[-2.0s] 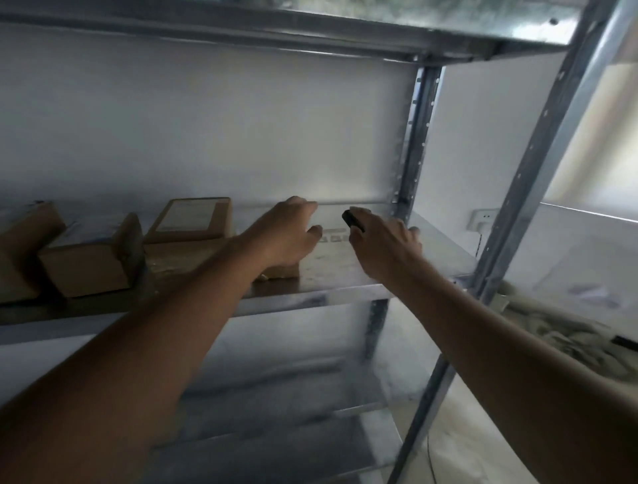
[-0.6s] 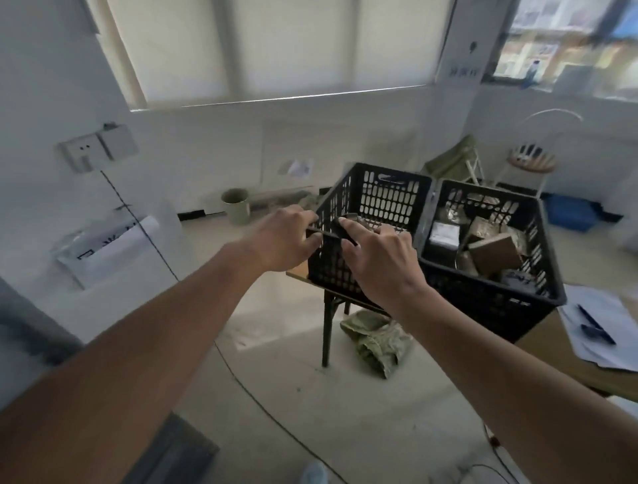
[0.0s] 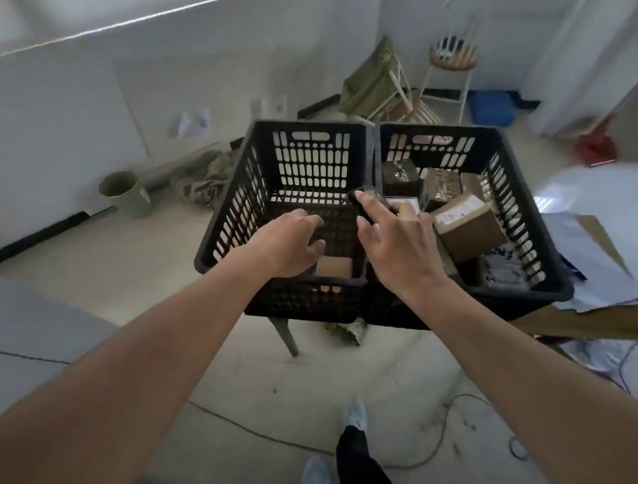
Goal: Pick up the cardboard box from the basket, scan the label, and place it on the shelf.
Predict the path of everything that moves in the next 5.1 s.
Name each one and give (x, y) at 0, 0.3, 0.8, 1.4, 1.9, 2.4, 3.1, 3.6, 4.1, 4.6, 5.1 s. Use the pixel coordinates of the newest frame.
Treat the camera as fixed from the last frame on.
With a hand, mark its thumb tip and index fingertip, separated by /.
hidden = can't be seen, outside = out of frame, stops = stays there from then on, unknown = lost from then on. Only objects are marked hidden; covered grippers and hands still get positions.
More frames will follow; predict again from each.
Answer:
black handheld barcode scanner: (365, 203) (378, 187) (378, 188) (380, 181) (368, 154) (359, 140) (348, 133) (345, 137) (342, 129) (333, 149) (324, 154)
small cardboard box with handwritten number on label: (334, 267) (334, 267) (332, 285) (325, 263) (319, 200) (312, 158) (308, 152) (307, 154) (304, 137) (296, 127) (286, 112)
left hand: (325, 239)/(320, 216) (345, 236)/(343, 220) (349, 265)/(349, 257) (339, 253)/(324, 243) (307, 224)/(315, 178) (300, 197)/(300, 139) (293, 136)/(287, 143) (292, 153)/(287, 128) (303, 156)/(278, 113) (290, 162)/(280, 95) (278, 146)/(282, 75)
right hand: (363, 217)/(365, 188) (372, 199)/(373, 175) (373, 197)/(375, 176) (375, 190)/(378, 168) (364, 165)/(368, 141) (360, 146)/(361, 121) (349, 143)/(350, 112) (344, 136)/(351, 114) (342, 130)/(345, 105) (334, 141)/(329, 127) (323, 149)/(318, 137)

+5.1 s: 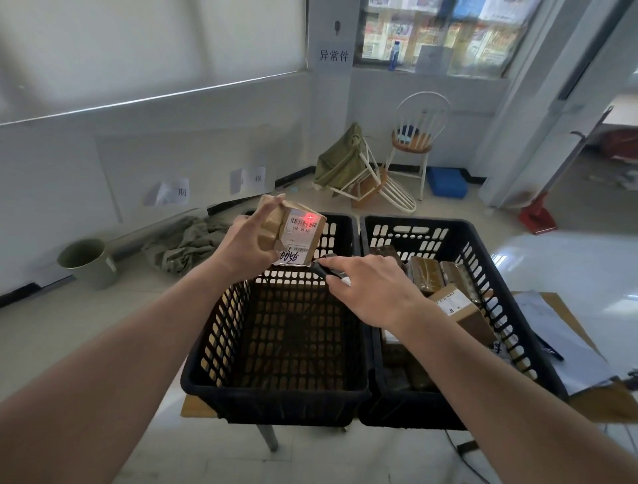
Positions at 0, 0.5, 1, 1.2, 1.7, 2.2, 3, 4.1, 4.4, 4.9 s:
black handheld barcode scanner: (329, 271) (311, 275) (301, 278) (301, 260) (265, 170) (56, 246) hidden hidden hidden hidden
small cardboard box with handwritten number on label: (291, 232) (276, 223) (264, 223) (262, 217) (212, 190) outside hidden hidden hidden hidden
left hand: (279, 255)/(285, 195) (259, 247)/(272, 190) (256, 248)/(259, 190) (258, 242)/(251, 179) (203, 230)/(176, 160) outside unknown
right hand: (329, 270)/(321, 253) (311, 275)/(307, 259) (303, 280)/(298, 264) (298, 260)/(295, 243) (256, 173)/(262, 148) (65, 262)/outside unknown

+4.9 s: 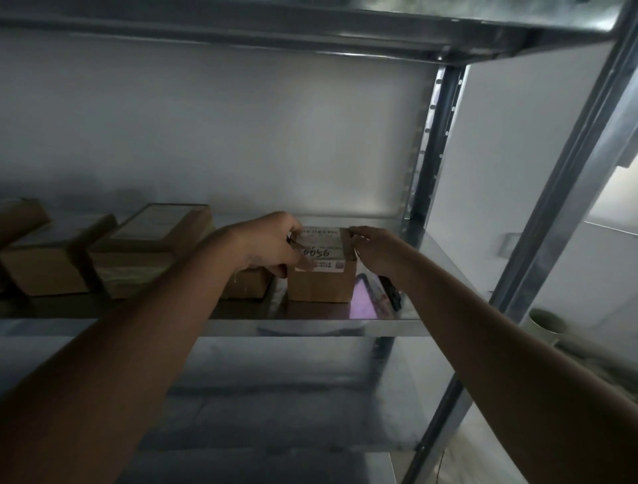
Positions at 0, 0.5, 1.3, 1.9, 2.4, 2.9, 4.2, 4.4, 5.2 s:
black handheld barcode scanner: (361, 240) (368, 229) outside hidden hidden hidden hidden hidden hidden
left hand: (313, 270)/(310, 248) (336, 227)/(331, 199) outside unknown
right hand: (357, 239)/(344, 240) (370, 232)/(366, 212) outside unknown

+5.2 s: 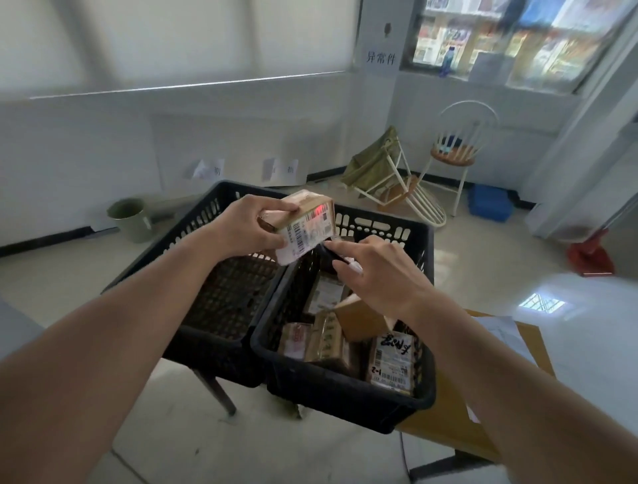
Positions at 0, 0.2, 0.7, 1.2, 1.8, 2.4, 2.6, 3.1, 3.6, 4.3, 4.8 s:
black handheld barcode scanner: (337, 255) (329, 251) (313, 244) (295, 214) (228, 153) outside hidden hidden hidden hidden hidden
narrow cardboard box with large white label: (299, 226) (289, 218) (269, 203) (260, 193) (196, 178) outside hidden hidden hidden hidden hidden
left hand: (286, 243)/(299, 205) (272, 233)/(289, 199) (253, 218)/(270, 181) (242, 207)/(256, 165) (197, 225)/(144, 137) unknown
right hand: (337, 258)/(329, 235) (329, 257)/(319, 233) (315, 250)/(306, 228) (290, 216)/(292, 193) (233, 167)/(222, 135) outside unknown

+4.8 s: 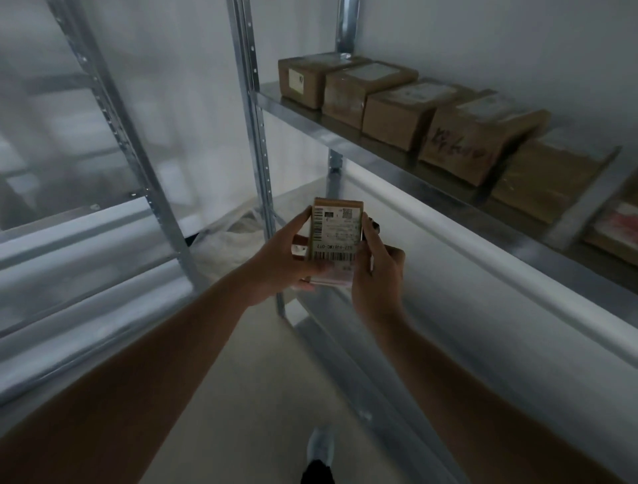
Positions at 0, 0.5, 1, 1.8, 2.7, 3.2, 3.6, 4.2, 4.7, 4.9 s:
black handheld barcode scanner: (374, 229) (334, 179) (313, 184) (325, 197) (324, 191) (329, 220) (393, 334) hidden hidden hidden
narrow cardboard box with large white label: (334, 242) (310, 201) (303, 202) (314, 209) (317, 200) (317, 200) (317, 200) hidden hidden hidden
left hand: (327, 273)/(316, 209) (302, 205)/(297, 171) (281, 196)/(290, 176) (295, 197)/(309, 185) (304, 182)/(318, 172) (301, 215)/(326, 203) (349, 293)/(399, 276) unknown
right hand: (365, 244)/(373, 214) (327, 185)/(332, 171) (305, 185)/(315, 176) (320, 194)/(327, 189) (319, 192)/(331, 186) (319, 224)/(338, 211) (373, 337)/(417, 317) unknown

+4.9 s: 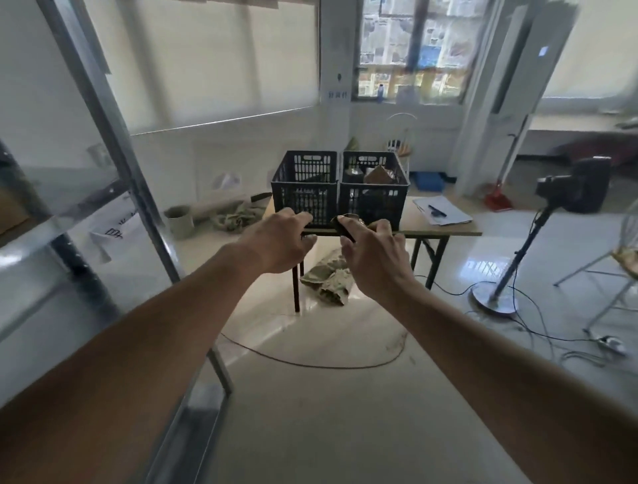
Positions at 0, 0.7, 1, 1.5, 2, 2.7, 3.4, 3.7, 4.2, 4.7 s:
black handheld barcode scanner: (345, 227) (367, 172) (379, 167) (392, 159) (392, 161) (401, 161) (388, 158) (388, 157) (392, 139) (380, 118)
cardboard box with white and blue label: (379, 176) (379, 176) (379, 176) (379, 176) (380, 174) (388, 175) (376, 147) (375, 143) (376, 131) (367, 122)
left hand: (315, 235)/(309, 214) (351, 171)/(349, 166) (365, 166)/(363, 164) (378, 165)/(374, 166) (374, 167)/(369, 175) (388, 172)/(380, 176) (371, 157)/(371, 141) (370, 153)/(371, 135) (371, 139)/(368, 126) (363, 132)/(357, 122)
right hand: (342, 236)/(343, 213) (365, 174)/(368, 165) (377, 168)/(380, 162) (393, 160)/(393, 156) (392, 161)/(394, 158) (401, 162)/(403, 158) (388, 157)/(385, 154) (387, 155)/(385, 153) (390, 137)/(392, 132) (381, 121)/(379, 112)

